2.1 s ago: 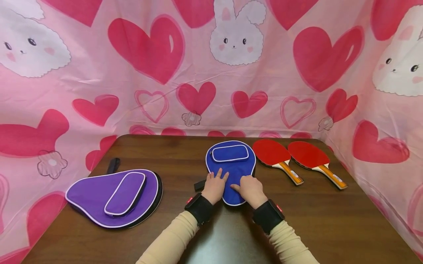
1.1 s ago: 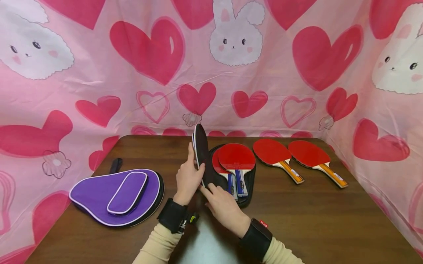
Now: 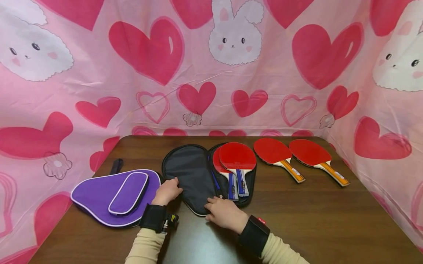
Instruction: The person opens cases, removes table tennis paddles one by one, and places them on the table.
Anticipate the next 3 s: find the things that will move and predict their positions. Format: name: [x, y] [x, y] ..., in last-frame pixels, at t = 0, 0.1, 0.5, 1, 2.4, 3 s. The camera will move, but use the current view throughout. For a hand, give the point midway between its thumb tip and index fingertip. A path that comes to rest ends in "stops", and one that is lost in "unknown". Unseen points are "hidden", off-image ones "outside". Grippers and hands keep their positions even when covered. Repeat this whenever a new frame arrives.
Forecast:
red paddle with blue handle: [238, 162] [238, 162] [238, 162] [237, 161] [295, 161] [352, 197]
right hand: [202, 216] [202, 214] [215, 175] [229, 171] [298, 173] [356, 204]

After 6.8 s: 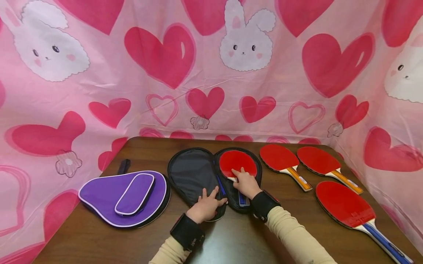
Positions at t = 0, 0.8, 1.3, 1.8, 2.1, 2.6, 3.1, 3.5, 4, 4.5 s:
blue paddle case with black lining: [215, 180] [214, 179] [215, 178] [215, 178] [215, 178] [215, 178] [216, 179] [217, 181] [216, 180] [227, 178]
red paddle with blue handle: [239, 170] [269, 172] [294, 199] [299, 208] [300, 208] stops
left hand: [219, 209] [219, 208] [219, 208] [219, 208] [219, 208] [219, 208] [214, 207] [197, 205] [197, 200] [217, 196]
right hand: [232, 178] [266, 185] [294, 215] [301, 225] [304, 224] [304, 219] [257, 189] [251, 190] [247, 194] [241, 199]

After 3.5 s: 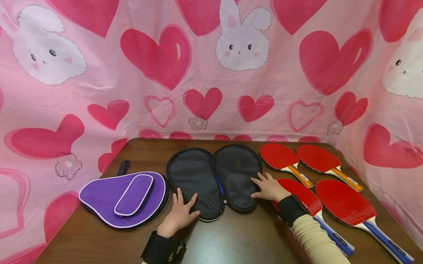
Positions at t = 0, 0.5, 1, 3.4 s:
blue paddle case with black lining: [215, 180] [214, 179] [225, 178] [223, 180]
left hand: [195, 205] [195, 200] [214, 196] unknown
right hand: [249, 189] [246, 194] [239, 199] [229, 206]

